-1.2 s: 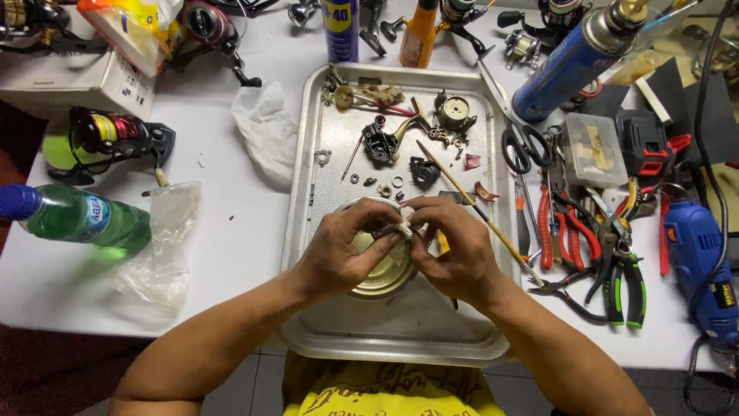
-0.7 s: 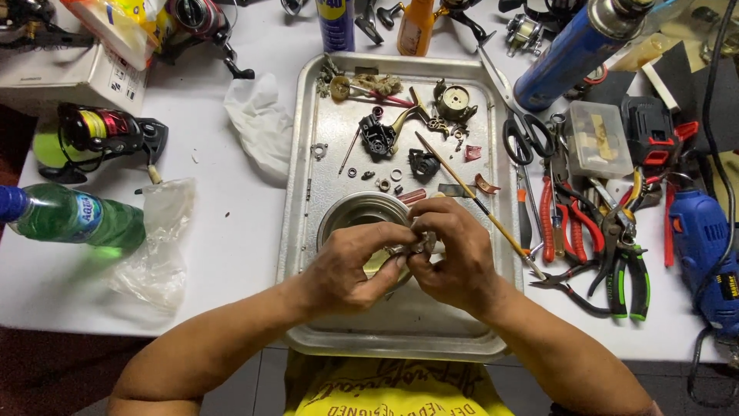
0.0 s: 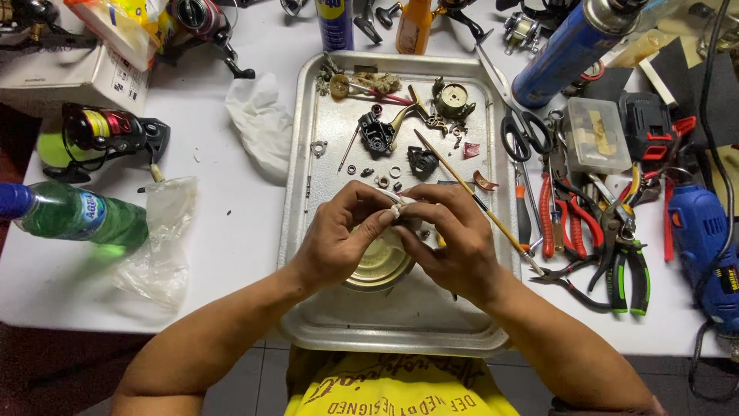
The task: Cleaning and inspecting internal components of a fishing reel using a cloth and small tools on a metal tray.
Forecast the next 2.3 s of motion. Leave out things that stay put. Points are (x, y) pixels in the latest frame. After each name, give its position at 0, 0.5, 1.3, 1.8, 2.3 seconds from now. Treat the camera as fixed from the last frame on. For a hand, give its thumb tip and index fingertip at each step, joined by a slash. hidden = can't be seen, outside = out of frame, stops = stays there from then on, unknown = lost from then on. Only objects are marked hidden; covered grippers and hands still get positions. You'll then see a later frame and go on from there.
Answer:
small white tissue wad: (396, 209) (399, 214) (429, 249) (448, 271) hidden
small metal reel bearing: hidden hidden (492, 241) (465, 256) (414, 254)
left hand: (388, 214)/(392, 203) (391, 219)/(393, 207) (402, 244)/(403, 238) (420, 297)/(438, 277) (413, 272)/(410, 241)
right hand: (401, 221)/(399, 207) (408, 220)/(400, 215) (496, 247)/(495, 242) (475, 259)/(467, 255) (422, 256)/(422, 262)

